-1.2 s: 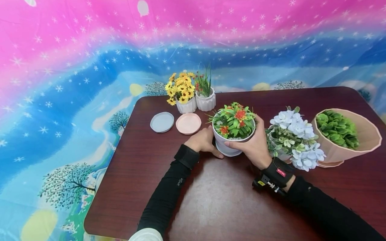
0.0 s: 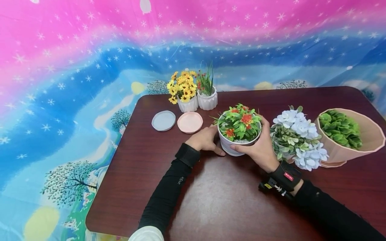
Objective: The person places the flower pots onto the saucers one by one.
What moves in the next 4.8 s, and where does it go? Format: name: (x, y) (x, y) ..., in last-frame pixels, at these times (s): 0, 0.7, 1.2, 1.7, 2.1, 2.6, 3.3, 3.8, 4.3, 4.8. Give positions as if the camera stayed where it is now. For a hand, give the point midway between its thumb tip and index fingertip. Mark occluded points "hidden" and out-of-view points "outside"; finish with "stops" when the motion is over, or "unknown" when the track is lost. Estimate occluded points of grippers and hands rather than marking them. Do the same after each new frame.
small pink saucer: (190, 123) (190, 123) (191, 122) (192, 122) (192, 122) (192, 122) (192, 123) (195, 126) (198, 131) (201, 137)
left hand: (228, 140) (209, 125) (197, 121) (197, 123) (197, 123) (196, 122) (196, 122) (199, 126) (202, 132) (204, 137)
right hand: (247, 129) (257, 131) (260, 143) (267, 147) (272, 146) (275, 145) (279, 146) (277, 146) stops

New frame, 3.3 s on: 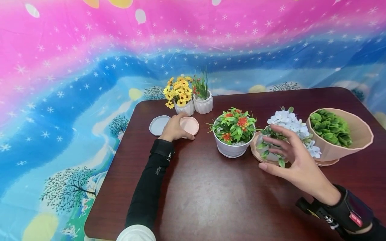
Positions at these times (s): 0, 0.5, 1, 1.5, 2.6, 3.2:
small pink saucer: (188, 127) (192, 130) (194, 134) (197, 139) (198, 143) hidden
left hand: (193, 126) (195, 129) (198, 135) (201, 140) (200, 144) unknown
right hand: (271, 145) (270, 146) (269, 148) (268, 148) (286, 118) unknown

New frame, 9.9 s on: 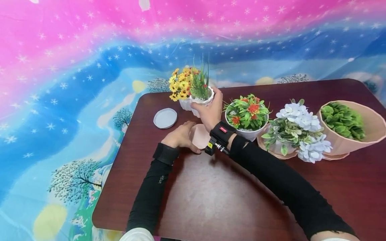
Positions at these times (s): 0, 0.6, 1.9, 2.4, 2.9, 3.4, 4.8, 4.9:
small ribbed white pot with grassy plant: (201, 99) (201, 113) (201, 126) (202, 126) (201, 127) (201, 128) stops
right hand: (203, 94) (203, 107) (203, 121) (204, 122) (204, 122) (203, 124) stops

